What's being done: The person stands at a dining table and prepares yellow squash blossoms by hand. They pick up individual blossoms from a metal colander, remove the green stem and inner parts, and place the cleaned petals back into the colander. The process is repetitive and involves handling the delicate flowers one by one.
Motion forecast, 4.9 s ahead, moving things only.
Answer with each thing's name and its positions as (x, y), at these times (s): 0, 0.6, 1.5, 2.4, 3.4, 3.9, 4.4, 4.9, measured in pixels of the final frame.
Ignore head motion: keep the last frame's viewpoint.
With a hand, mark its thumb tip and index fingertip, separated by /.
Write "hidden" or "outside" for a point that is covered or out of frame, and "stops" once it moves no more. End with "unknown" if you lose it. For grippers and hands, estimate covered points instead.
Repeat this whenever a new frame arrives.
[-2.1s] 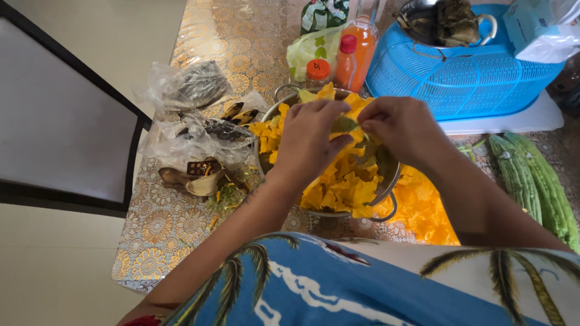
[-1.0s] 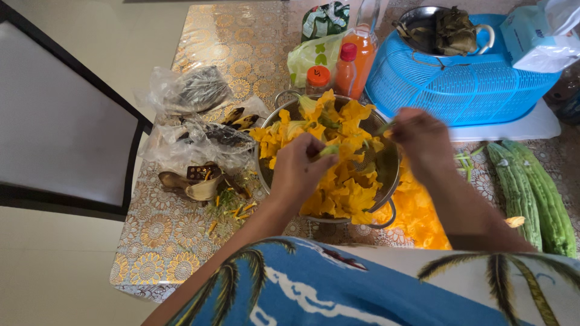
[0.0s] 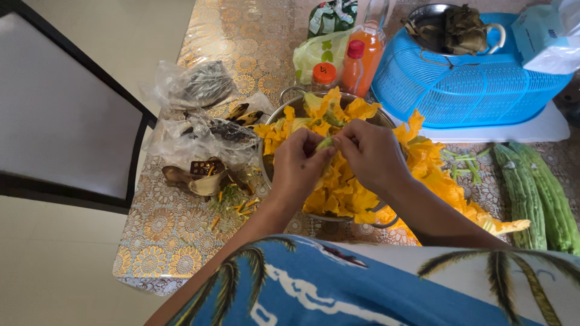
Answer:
yellow squash blossom: (324, 148) (327, 161) (331, 160) (331, 154) (334, 154) (328, 158) stops
left hand: (332, 149)/(321, 149) (320, 140)/(319, 150) (332, 160)/(330, 152) (333, 159)/(328, 146) (336, 158)/(332, 146) (325, 158)/(326, 150) (329, 161)/(326, 156) (331, 163)/(323, 155)
right hand: (338, 139)/(343, 142) (330, 145)/(327, 139) (342, 151)/(342, 153) (342, 153)/(339, 152) (362, 147)/(352, 150) (344, 148)/(339, 151) (341, 155)/(339, 155) (334, 158)/(335, 155)

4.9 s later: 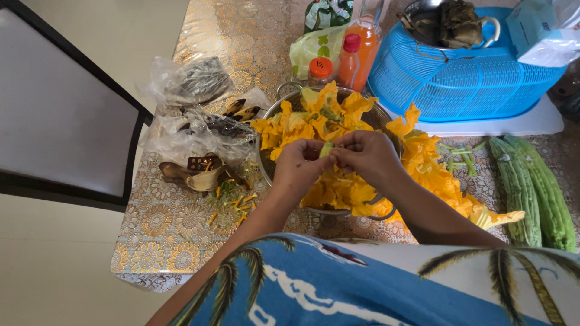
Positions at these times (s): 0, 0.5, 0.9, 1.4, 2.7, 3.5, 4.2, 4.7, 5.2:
yellow squash blossom: (326, 152) (325, 167) (326, 163) (325, 147) (329, 151) (334, 152) (330, 150) stops
left hand: (331, 157)/(324, 149) (320, 166)/(318, 159) (320, 161)/(315, 150) (324, 143)/(320, 138) (329, 156)/(325, 147) (328, 149)/(329, 146) (329, 149)/(329, 150) (326, 147)/(326, 147) (311, 147)/(311, 147)
right hand: (334, 152)/(335, 149) (309, 129)/(307, 124) (266, 127)/(255, 124) (328, 151)/(332, 141) (334, 153)/(335, 141) (333, 156)/(335, 143) (336, 150)/(337, 145) (337, 146)/(335, 143) (333, 126)/(337, 130)

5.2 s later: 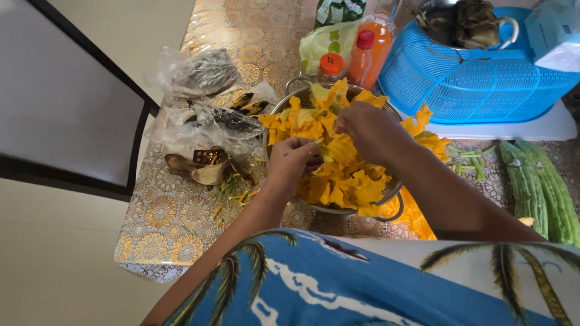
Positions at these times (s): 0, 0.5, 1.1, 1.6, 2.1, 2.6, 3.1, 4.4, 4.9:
yellow squash blossom: (333, 149) (335, 157) (429, 135) (429, 152) hidden hidden hidden hidden hidden
yellow squash blossom: (331, 96) (331, 96) (331, 96) (331, 96) (320, 95) (311, 112) (328, 119) (324, 165) (324, 165)
left hand: (315, 145)/(316, 144) (321, 151)/(321, 145) (353, 137)/(351, 124) (328, 142)/(330, 136) (318, 155)/(320, 149) (304, 151)/(305, 145) (333, 107)/(329, 98) (330, 146)/(325, 137) (332, 142)/(328, 134)
right hand: (339, 124)/(342, 128) (320, 116)/(303, 101) (440, 120)/(431, 107) (443, 152)/(434, 143) (344, 88)/(333, 80) (345, 125)/(342, 118) (345, 143)/(336, 131) (477, 113)/(476, 111) (341, 127)/(342, 125)

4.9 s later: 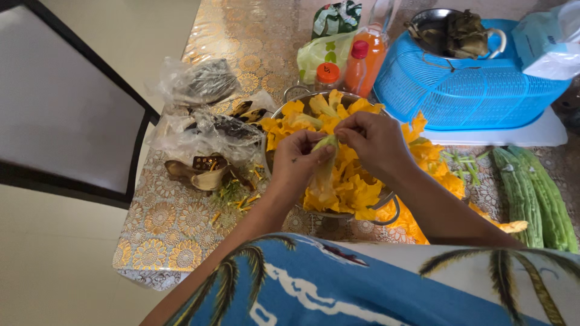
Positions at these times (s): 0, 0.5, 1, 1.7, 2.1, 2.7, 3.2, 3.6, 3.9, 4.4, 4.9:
yellow squash blossom: (323, 169) (312, 160) (324, 162) (329, 162) (335, 161) (327, 159) (330, 160) (334, 169) (332, 176) (325, 162) (330, 161)
left hand: (332, 147)/(327, 140) (313, 139)/(308, 137) (326, 143)/(324, 136) (328, 140)/(329, 136) (330, 156)/(333, 147) (331, 153)/(337, 153) (323, 152)/(323, 139) (323, 154)/(327, 146) (325, 161)/(329, 154) (313, 151)/(310, 142) (330, 144)/(322, 142)
right hand: (340, 133)/(341, 131) (338, 129)/(337, 134) (343, 136)/(340, 135) (337, 146)/(339, 138) (347, 143)/(344, 141) (341, 147)/(338, 144) (351, 139)/(348, 136) (341, 146)/(337, 142) (328, 124)/(325, 121) (305, 115)/(296, 110) (337, 153)/(338, 145)

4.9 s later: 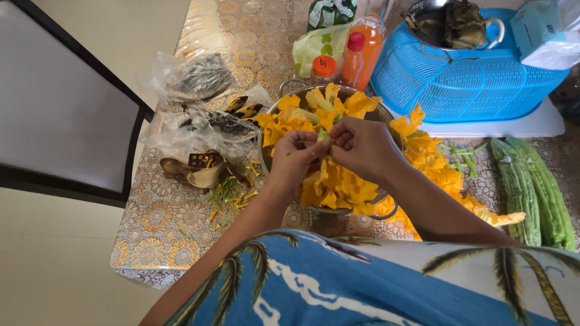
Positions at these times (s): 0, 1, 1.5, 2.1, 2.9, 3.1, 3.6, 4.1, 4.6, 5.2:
yellow squash blossom: (325, 158) (335, 168) (336, 166) (333, 175) (340, 177) (343, 175) (343, 179) (434, 147) (476, 209) (494, 211)
left hand: (325, 141)/(317, 139) (321, 142)/(320, 143) (321, 142)/(321, 148) (326, 144)/(326, 154) (325, 152)/(323, 159) (321, 154)/(320, 160) (320, 149)/(321, 151) (340, 137)/(342, 138) (337, 142)/(338, 140) (319, 140)/(320, 139)
right hand: (333, 150)/(333, 141) (341, 148)/(337, 140) (330, 159)/(329, 141) (332, 153)/(332, 148) (334, 141)/(338, 140) (342, 124)/(345, 128) (293, 131)/(279, 109) (426, 118)/(420, 112) (479, 195)/(473, 187) (367, 177)/(363, 161)

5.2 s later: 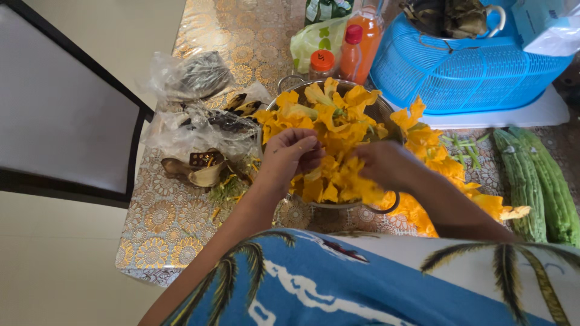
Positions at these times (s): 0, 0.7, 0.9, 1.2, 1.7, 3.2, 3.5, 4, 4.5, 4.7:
yellow squash blossom: (355, 179) (331, 150) (332, 160) (333, 163) (328, 162) (328, 157) (329, 161) (318, 176) (313, 171) (319, 181)
left hand: (310, 138)/(312, 137) (318, 125)/(325, 121) (322, 125)/(339, 131) (339, 152)/(344, 133) (332, 146)/(324, 135) (319, 143)/(320, 141) (332, 153)/(323, 147) (317, 159)/(314, 153) (311, 156)/(308, 151) (319, 156)/(317, 146)
right hand: (360, 174)/(356, 157) (350, 132)/(347, 121) (335, 146)/(334, 127) (350, 123)/(346, 122) (344, 141)/(342, 137) (345, 134)/(336, 135) (338, 143)/(335, 141) (280, 122)/(278, 115) (240, 117)/(238, 117) (229, 128)/(222, 112)

